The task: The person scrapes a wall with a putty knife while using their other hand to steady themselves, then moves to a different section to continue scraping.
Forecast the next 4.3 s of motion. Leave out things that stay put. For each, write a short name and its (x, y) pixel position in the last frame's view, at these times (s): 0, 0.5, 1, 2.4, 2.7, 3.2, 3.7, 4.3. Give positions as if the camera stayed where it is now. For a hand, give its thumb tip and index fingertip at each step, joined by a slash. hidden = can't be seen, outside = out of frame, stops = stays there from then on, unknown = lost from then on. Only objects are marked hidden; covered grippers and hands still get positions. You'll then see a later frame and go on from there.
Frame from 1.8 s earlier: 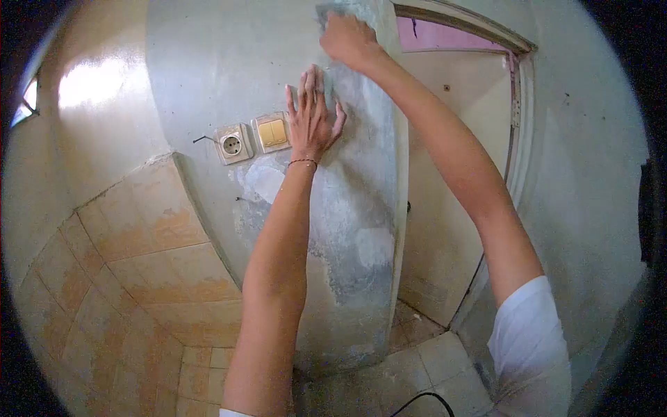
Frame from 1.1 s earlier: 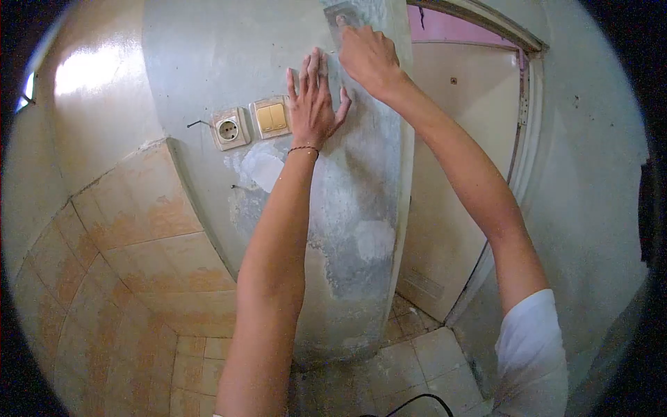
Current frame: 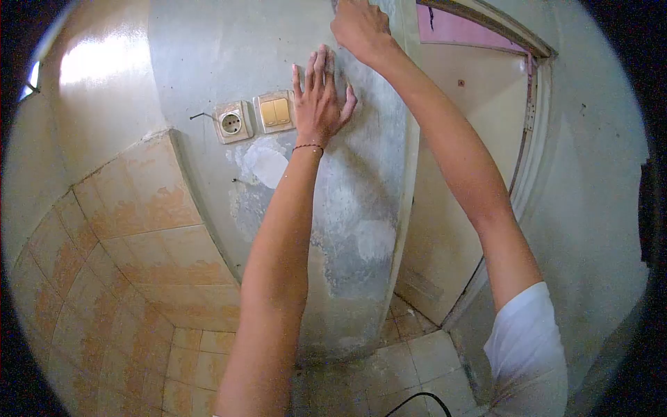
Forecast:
putty knife with grey and yellow handle: (339, 5) outside (343, 2) hidden hidden outside outside outside
right hand: (344, 14)/(347, 11) (348, 3)/outside (343, 26)/(346, 13) (343, 12)/(343, 12) outside (366, 7)/(369, 4) outside (372, 7)/outside

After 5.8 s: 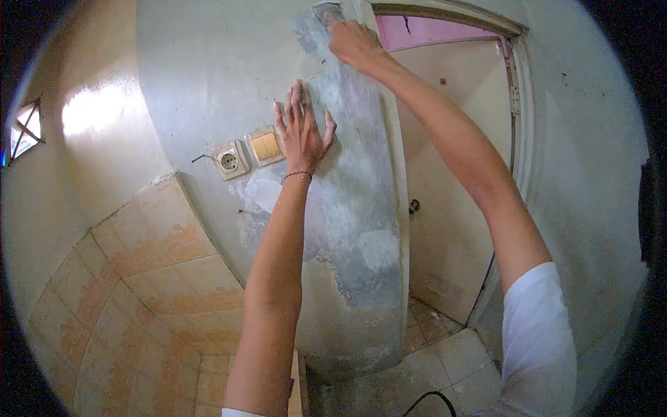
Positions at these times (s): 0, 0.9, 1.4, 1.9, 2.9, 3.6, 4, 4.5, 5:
putty knife with grey and yellow handle: (332, 18) (335, 3) (363, 28) (353, 16) (349, 25) (339, 21) (349, 21) (349, 38) (351, 35)
right hand: (330, 31)/(328, 15) (348, 1)/(355, 6) (368, 48)/(370, 39) (345, 19)/(357, 21) (344, 31)/(364, 33) (331, 26)/(351, 29) (343, 26)/(358, 35) (346, 46)/(362, 48) (355, 14)/(370, 9)

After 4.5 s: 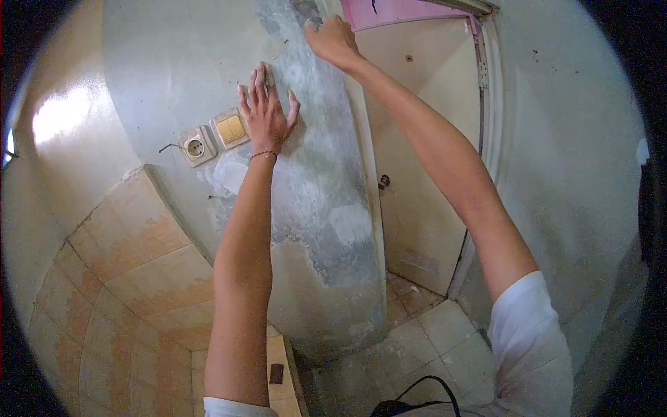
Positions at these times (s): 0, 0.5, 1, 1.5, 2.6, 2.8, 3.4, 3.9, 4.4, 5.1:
putty knife with grey and yellow handle: (312, 18) (313, 14) (315, 11) (317, 12) (316, 1) (317, 5) (322, 2) (307, 11) (320, 6) outside
right hand: (308, 25)/(325, 27) outside (306, 14)/(323, 17) (309, 11)/(328, 16) (314, 4)/(324, 6) (313, 11)/(324, 14) (318, 10)/(331, 11) (310, 16)/(322, 17) (313, 6)/(325, 8) (319, 2)/outside

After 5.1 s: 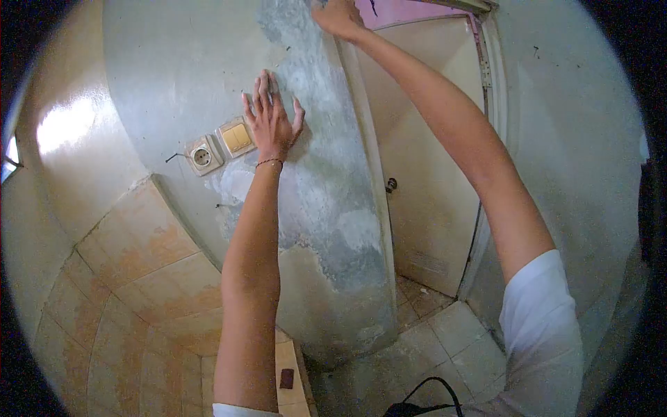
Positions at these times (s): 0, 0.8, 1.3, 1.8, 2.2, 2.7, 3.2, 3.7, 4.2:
putty knife with grey and yellow handle: (320, 3) (303, 76) (372, 181) (372, 238) (381, 225) (378, 224) (381, 240) (376, 245) (343, 249)
right hand: (319, 8)/outside (309, 86)/(320, 69) (371, 191)/(374, 189) (374, 243)/(372, 248) (382, 229)/(382, 231) (382, 228)/(379, 232) (383, 246)/(380, 254) (387, 247)/(382, 255) (349, 253)/(351, 251)

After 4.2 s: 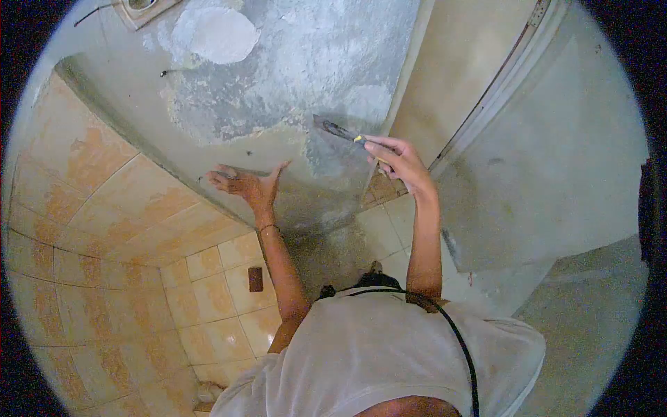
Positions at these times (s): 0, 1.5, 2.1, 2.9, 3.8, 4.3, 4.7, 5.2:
putty knife with grey and yellow handle: (355, 138) (333, 170) (280, 166) (244, 172) (243, 189) (246, 189) (248, 182) (238, 165)
left hand: (287, 162)/(216, 167) (270, 167)/(203, 164) (275, 169)/(213, 166) stops
right hand: (369, 147)/(364, 140) (310, 166)/(316, 168) (296, 128)/(302, 150) (217, 158)/(230, 165) (215, 173)/(227, 182) (215, 174)/(231, 177) (219, 169)/(232, 173) (232, 162)/(242, 168)

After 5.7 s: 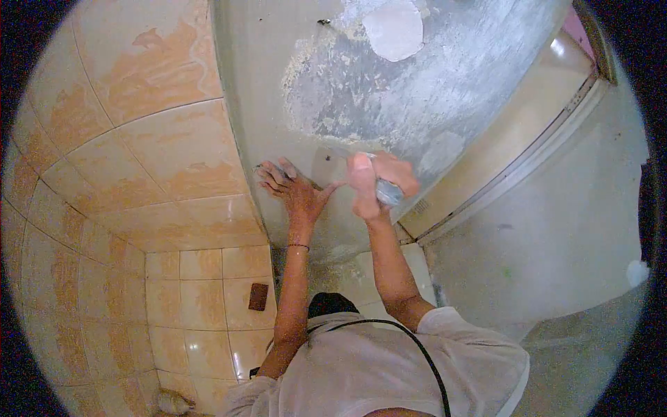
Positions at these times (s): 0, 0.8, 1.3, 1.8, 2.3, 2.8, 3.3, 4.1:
putty knife with grey and yellow handle: (385, 190) (363, 166) (381, 179) (400, 186) (383, 170) (359, 152) (378, 169) (413, 188)
right hand: (349, 168)/(350, 174) (372, 169)/(371, 190) (366, 158)/(362, 151) (373, 157)/(376, 168) (369, 135)/(367, 164) (377, 138)/(369, 157) (369, 136)/(362, 156) (385, 154)/(381, 172)

